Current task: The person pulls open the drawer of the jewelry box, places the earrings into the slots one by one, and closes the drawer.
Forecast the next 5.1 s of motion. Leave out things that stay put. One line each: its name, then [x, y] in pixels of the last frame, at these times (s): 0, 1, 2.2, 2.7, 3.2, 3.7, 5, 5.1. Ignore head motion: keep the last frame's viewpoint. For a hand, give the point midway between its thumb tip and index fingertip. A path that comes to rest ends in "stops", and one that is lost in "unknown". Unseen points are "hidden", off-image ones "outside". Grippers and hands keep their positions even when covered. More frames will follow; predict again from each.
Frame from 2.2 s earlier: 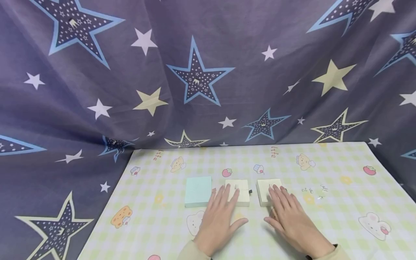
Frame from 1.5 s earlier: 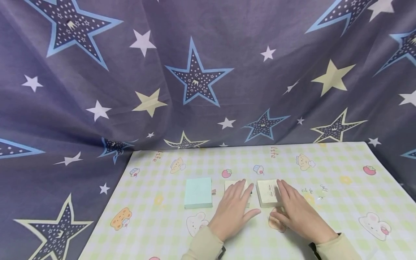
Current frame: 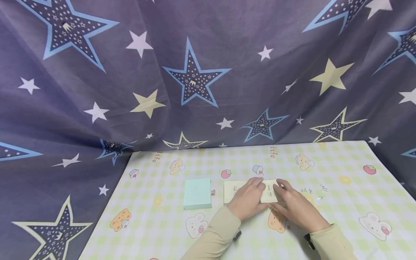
cream jewelry box with drawer: [268, 191] [269, 197] [268, 216] [260, 222] [253, 224] stops
left hand: [261, 194] [262, 201] [259, 220] [253, 226] [245, 228] stops
right hand: [265, 193] [266, 201] [264, 220] [257, 226] [250, 228] [254, 220] [259, 224] [261, 225]

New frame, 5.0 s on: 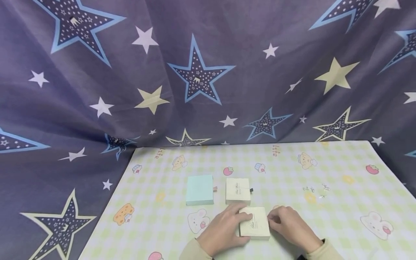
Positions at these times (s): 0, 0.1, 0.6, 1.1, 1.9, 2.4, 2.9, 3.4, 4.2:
right hand: [261, 221] [262, 222] [270, 224] [277, 221] [285, 208] [299, 190] [301, 190] [300, 190] [302, 187]

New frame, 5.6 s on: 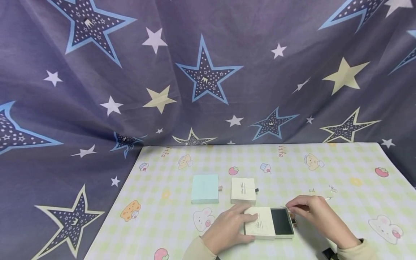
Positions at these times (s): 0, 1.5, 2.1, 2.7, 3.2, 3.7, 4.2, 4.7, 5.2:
small silver earring: [287, 208] hidden [281, 219] stops
small silver earring: [312, 190] [312, 190] [312, 190] hidden hidden hidden [307, 191] [306, 192] [299, 195]
right hand: [282, 207] [268, 216] [279, 202] [294, 191] [300, 190] [301, 192] [301, 192] [300, 192] [294, 195]

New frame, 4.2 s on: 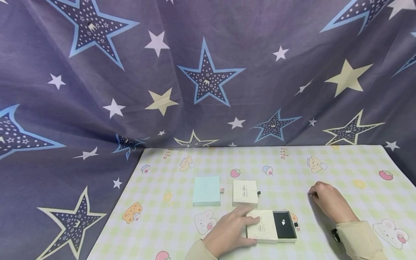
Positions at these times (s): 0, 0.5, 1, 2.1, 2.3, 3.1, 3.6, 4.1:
small silver earring: [310, 194] [309, 194] [302, 198] [281, 215] [282, 215] hidden hidden hidden
right hand: [304, 194] [302, 195] [296, 197] [274, 216] [275, 216] [273, 220] [268, 222] [267, 222]

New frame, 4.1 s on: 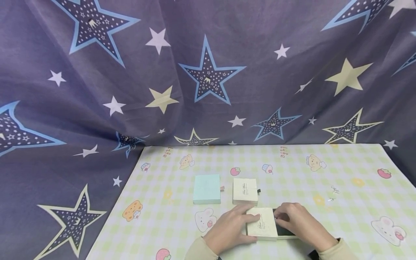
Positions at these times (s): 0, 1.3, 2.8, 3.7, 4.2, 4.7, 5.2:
cream jewelry box with drawer: [263, 223] [262, 223] [263, 223] [262, 223] [262, 222] [265, 222] [285, 208]
right hand: [267, 220] [289, 217] [274, 222] [262, 215] [258, 222] [262, 222] [284, 207]

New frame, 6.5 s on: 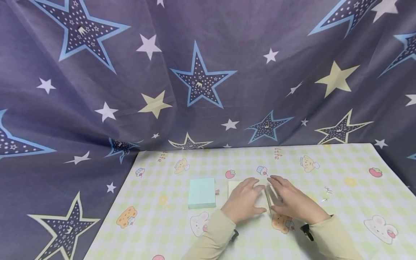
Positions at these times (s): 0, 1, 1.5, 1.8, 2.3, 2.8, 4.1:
cream jewelry box with drawer: [239, 193] [242, 193] [242, 196] [244, 201] [247, 216] [251, 227] [251, 228]
left hand: [259, 196] [237, 193] [236, 196] [238, 201] [242, 216] [245, 228] [245, 229]
right hand: [263, 191] [241, 192] [241, 196] [243, 200] [247, 215] [251, 228] [256, 231]

